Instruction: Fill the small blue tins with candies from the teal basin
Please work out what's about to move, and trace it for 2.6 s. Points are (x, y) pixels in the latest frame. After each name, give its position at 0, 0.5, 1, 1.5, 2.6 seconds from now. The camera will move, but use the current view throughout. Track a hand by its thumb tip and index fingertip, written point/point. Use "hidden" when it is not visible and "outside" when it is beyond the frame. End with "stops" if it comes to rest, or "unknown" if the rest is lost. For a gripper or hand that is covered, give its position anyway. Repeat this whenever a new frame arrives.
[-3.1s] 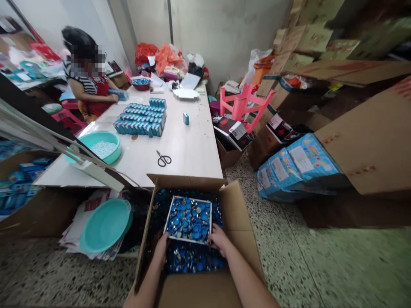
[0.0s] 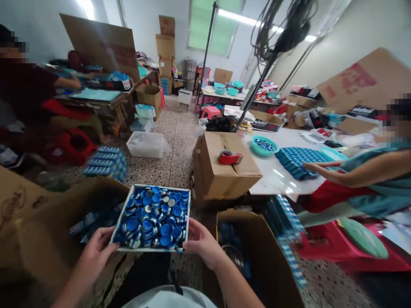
white tray of blue caps: (154, 217) (160, 124) (165, 97) (177, 89) (173, 74)
left hand: (125, 237)/(118, 230) (146, 121)/(144, 122) (156, 95)/(154, 97) (171, 89)/(169, 89) (170, 71)/(169, 72)
right hand: (183, 247)/(182, 218) (170, 126)/(171, 125) (173, 97)/(172, 98) (183, 89)/(183, 91) (178, 74)/(177, 74)

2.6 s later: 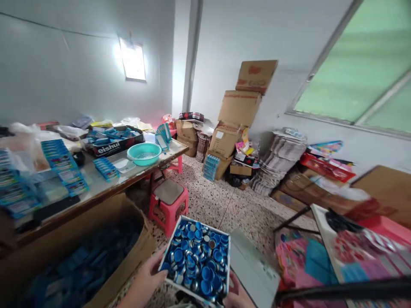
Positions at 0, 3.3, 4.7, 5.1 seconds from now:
white tray of blue caps: (196, 258) (179, 146) stops
teal basin of candies: (145, 154) (149, 153) hidden (150, 161)
right hand: (227, 303)/(220, 272) (157, 150)/(153, 150) (160, 148)/(160, 148) (159, 147)/(160, 148)

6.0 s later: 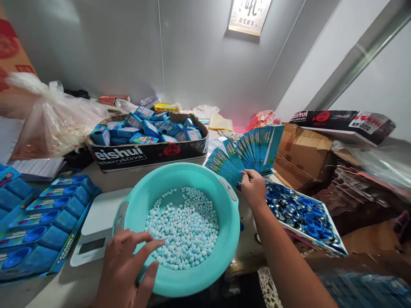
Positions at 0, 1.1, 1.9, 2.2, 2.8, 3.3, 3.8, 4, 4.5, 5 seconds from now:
teal basin of candies: (179, 229) (180, 227) (185, 227) (186, 243) (187, 277) (191, 273) (178, 256) (170, 254) (172, 228) (180, 219)
small stack of blue display cartons: (225, 164) (229, 161) (231, 165) (230, 168) (229, 169) (226, 169) (227, 170) (226, 176) stops
left hand: (152, 259)/(162, 242) (159, 261)/(160, 255) (161, 298)/(140, 261) unknown
right hand: (242, 173)/(237, 176) (246, 172)/(246, 177) (247, 177)/(245, 182) (246, 180)/(246, 182) (245, 187)/(247, 193) (238, 182)/(249, 187) (236, 182)/(237, 175) (214, 216)/(212, 192) (211, 294)/(199, 271) (236, 182)/(237, 175)

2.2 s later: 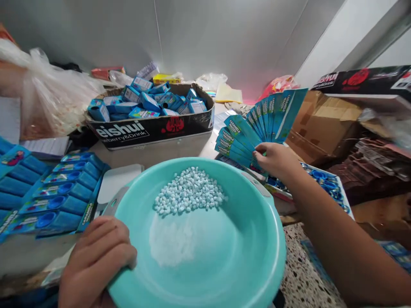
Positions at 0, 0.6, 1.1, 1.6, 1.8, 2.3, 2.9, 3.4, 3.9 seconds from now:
teal basin of candies: (191, 211) (194, 238) (197, 235) (184, 222) (176, 219) (177, 198) (184, 190) (182, 188) (194, 182)
small stack of blue display cartons: (238, 141) (236, 142) (232, 142) (233, 143) (233, 147) (233, 147) (233, 147) (234, 139) (243, 132)
right hand: (255, 153)/(254, 155) (252, 160)/(255, 166) (245, 156)/(257, 160) (244, 155)/(245, 149) (219, 187)/(217, 165) (215, 251)/(204, 234) (243, 154)/(244, 147) (241, 157)/(238, 160) (241, 156)/(240, 156)

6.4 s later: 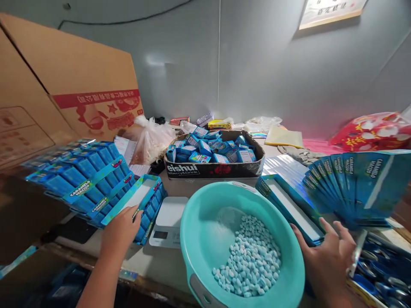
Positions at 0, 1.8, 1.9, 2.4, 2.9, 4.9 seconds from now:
teal basin of candies: (241, 246) (241, 246) (241, 246) (241, 246) (241, 246) (234, 239)
small stack of blue display cartons: (289, 208) (300, 203) stops
small blue candy tin: hidden (187, 148) (184, 152) (197, 187) (199, 186) hidden
left hand: (140, 210)/(141, 209) (191, 149)/(184, 149) (189, 157)/(183, 155) (203, 194)/(191, 189) (205, 193)/(193, 189) unknown
right hand: (295, 226)/(323, 214) (233, 218)/(234, 215) (230, 215)/(231, 212) (244, 256)/(247, 249) (220, 232)/(223, 222) (302, 248)/(314, 228)

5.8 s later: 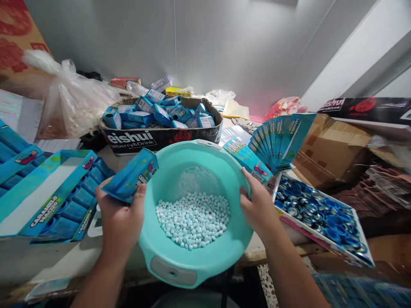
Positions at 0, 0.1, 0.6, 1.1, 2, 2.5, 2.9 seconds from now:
small blue candy tin: (132, 176) (126, 178) (122, 195) (112, 164) (161, 159) (170, 163) (173, 165)
left hand: (145, 184)/(117, 179) (139, 184)/(118, 178) (135, 198)/(119, 190) (121, 170)/(106, 159) (170, 164)/(163, 153) (176, 170)/(170, 159) (177, 172)/(173, 159)
right hand: (241, 189)/(242, 168) (237, 186)/(238, 166) (253, 198)/(238, 187) (252, 221)/(246, 212) (181, 244)/(156, 219) (179, 258)/(171, 248) (196, 200)/(204, 190)

